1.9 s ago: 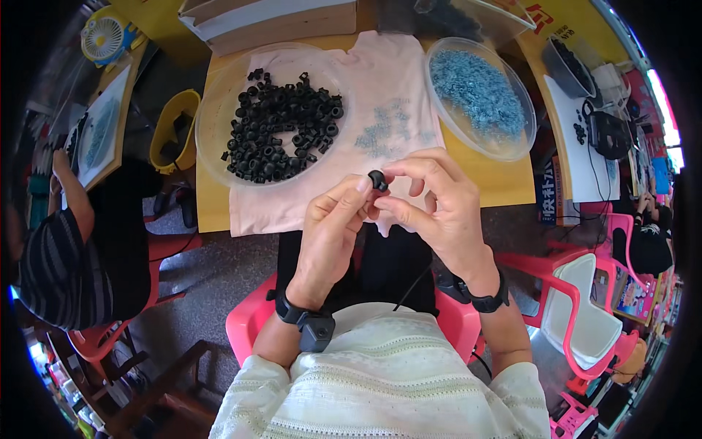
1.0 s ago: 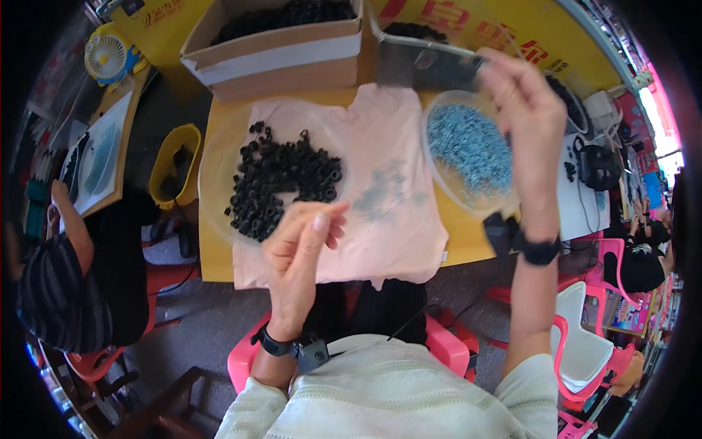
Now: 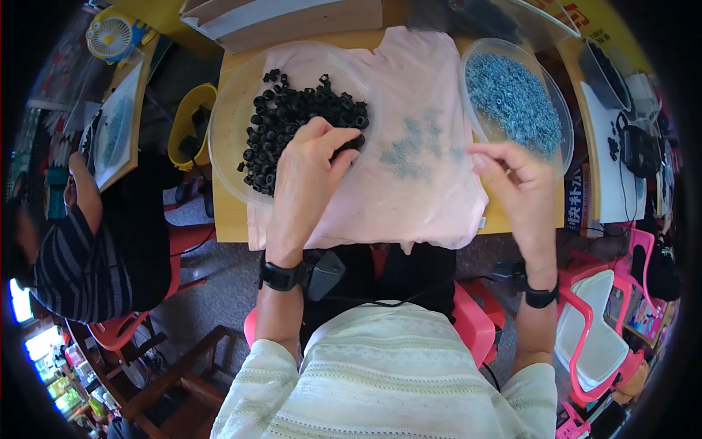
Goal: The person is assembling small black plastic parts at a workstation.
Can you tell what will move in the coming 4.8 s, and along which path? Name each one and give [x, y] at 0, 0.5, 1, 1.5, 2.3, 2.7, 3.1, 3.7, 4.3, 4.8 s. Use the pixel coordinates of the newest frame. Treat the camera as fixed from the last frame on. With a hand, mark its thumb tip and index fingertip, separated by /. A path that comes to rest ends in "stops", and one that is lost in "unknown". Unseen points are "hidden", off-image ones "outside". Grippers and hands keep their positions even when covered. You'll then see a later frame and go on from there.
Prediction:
round black plastic cap: hidden [347, 135] [335, 170] [362, 204] [387, 216] [408, 248] [393, 244] [349, 235] [346, 232] [359, 243]
small metal spring: hidden hidden hidden [448, 189] [443, 199] [418, 245] [387, 239] [352, 232] [349, 229] [361, 241]
left hand: [349, 154]/[352, 131] [349, 146]/[343, 125] [334, 179]/[339, 157] [354, 213]/[369, 192] [377, 220]/[390, 207] [398, 260]/[399, 240] [383, 253]/[386, 236] [340, 240]/[347, 230] [337, 238]/[345, 226] [352, 250]/[358, 240]
right hand: [480, 163]/[472, 152] [439, 193]/[443, 182] [432, 181]/[436, 177] [455, 195]/[454, 187] [447, 207]/[447, 188] [432, 251]/[428, 232] [406, 257]/[398, 240] [350, 152]/[348, 146] [347, 151]/[343, 141] [343, 152]/[345, 141]

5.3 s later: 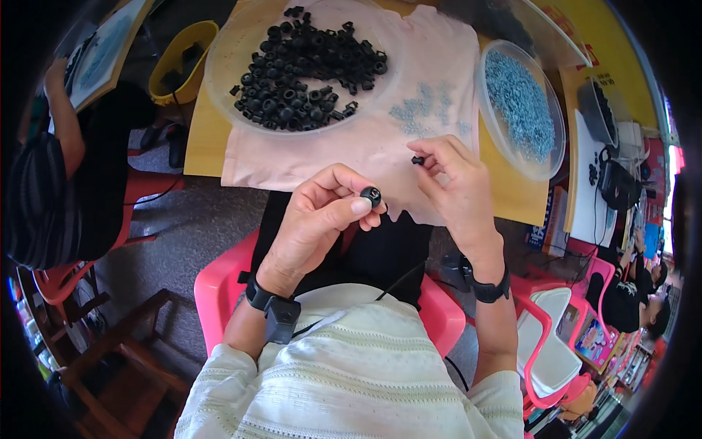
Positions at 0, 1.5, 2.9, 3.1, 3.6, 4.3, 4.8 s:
round black plastic cap: [371, 196] [390, 202] [385, 209] [389, 206] stops
small black plastic plunger: [418, 160] [411, 198] [394, 204] [397, 198] [398, 200] stops
left hand: [364, 199]/[367, 192] [378, 206]/[385, 196] [372, 207]/[384, 203] [376, 202]/[388, 198] [374, 203]/[388, 192] [383, 210]/[393, 189] [380, 209]/[387, 189]
right hand: [423, 168]/[417, 150] [426, 202]/[417, 188] [402, 208]/[395, 195] [406, 203]/[399, 190] [407, 204]/[403, 189] [418, 207]/[413, 193] [415, 203]/[411, 188]

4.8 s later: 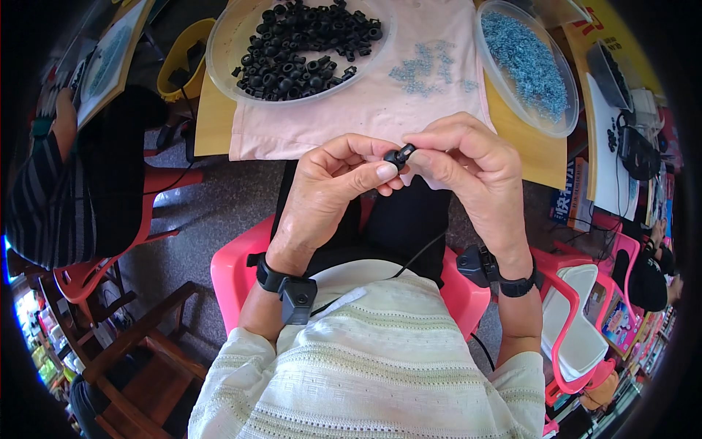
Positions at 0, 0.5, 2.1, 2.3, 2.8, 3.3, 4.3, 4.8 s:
round black plastic cap: [394, 160] [388, 160] [399, 143] [401, 139] [388, 128] stops
small black plastic plunger: [407, 151] [398, 154] [408, 137] [409, 134] [396, 124] stops
left hand: [386, 166]/[392, 147] [377, 167]/[388, 148] [387, 155]/[394, 136] [392, 150]/[396, 132] [383, 134]/[386, 123] [383, 136]/[388, 129] [367, 127]/[374, 138] [374, 129]/[379, 133]
right hand: [420, 156]/[414, 141] [413, 159]/[405, 141] [413, 148]/[410, 146] [413, 145]/[420, 146] [399, 145]/[407, 132] [394, 147]/[406, 139] [390, 146]/[403, 134] [389, 143]/[401, 136]

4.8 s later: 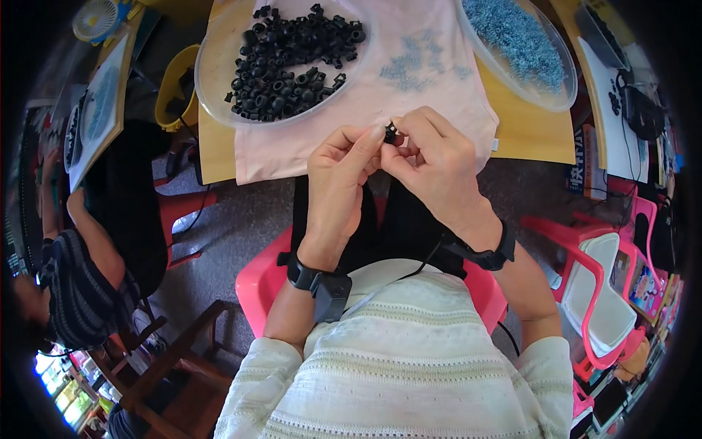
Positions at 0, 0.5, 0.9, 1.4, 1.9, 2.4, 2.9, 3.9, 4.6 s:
round black plastic cap: [389, 135] [389, 129] [413, 121] hidden hidden hidden [405, 108] [450, 164] [439, 145]
small black plastic plunger: [392, 127] [399, 129] hidden hidden hidden hidden hidden [456, 151] hidden
left hand: [371, 133]/[378, 136] [384, 135]/[386, 118] [412, 130]/[409, 115] [416, 138]/[419, 120] [424, 143]/[428, 124] [428, 157]/[432, 134] [404, 123]/[406, 108] [421, 155]/[449, 163] [413, 139]/[440, 150]
right hand: [389, 146]/[399, 136] [407, 148]/[410, 135] [433, 140]/[433, 121] [432, 98]/[437, 108] [414, 84]/[433, 109] [418, 97]/[436, 120] [453, 76]/[448, 106] [450, 182]/[469, 151] [443, 158]/[456, 133]

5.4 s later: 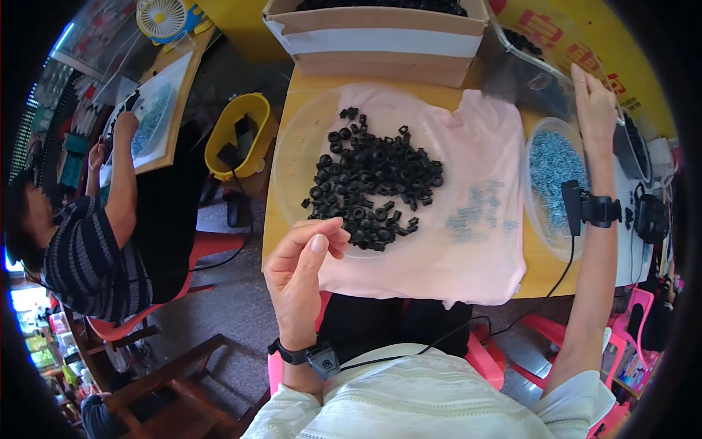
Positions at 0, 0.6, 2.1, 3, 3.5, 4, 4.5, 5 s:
handful of black plastic parts: hidden hidden hidden hidden outside outside [361, 101] [386, 158]
left hand: [316, 237]/[333, 220] [339, 168]/[330, 150] [428, 2]/outside [417, 16]/[403, 7] [411, 10]/[398, 8] outside [427, 79]/[403, 80] [400, 170]/[387, 147]
right hand: [574, 68]/[579, 69] [434, 193]/[429, 157] [496, 360]/[481, 328] [483, 340]/[455, 316] [454, 341]/[426, 325] [435, 349]/[412, 333] [424, 404]/[406, 391] [411, 407]/[405, 396]

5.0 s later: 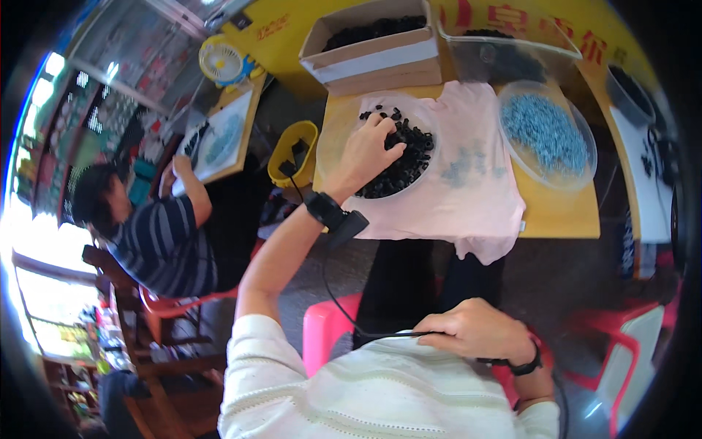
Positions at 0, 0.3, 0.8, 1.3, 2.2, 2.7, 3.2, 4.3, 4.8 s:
handful of black plastic parts: hidden hidden hidden hidden hidden hidden [384, 36] [356, 113] [378, 144]
left hand: [403, 147]/[392, 133] [393, 146]/[388, 132] [364, 137]/[368, 132] [339, 32]/[340, 35] [363, 46]/[342, 43] [392, 46]/[375, 41] [393, 46]/[388, 42] [387, 98]/[387, 98] [390, 144]/[381, 138]
right hand: [423, 342]/[421, 335] [425, 331]/[424, 322] [416, 336]/[414, 326] [430, 275]/[423, 260] [449, 176]/[427, 155] [450, 194]/[429, 174] [438, 216]/[417, 200] [409, 349]/[397, 336] [424, 345]/[422, 338]

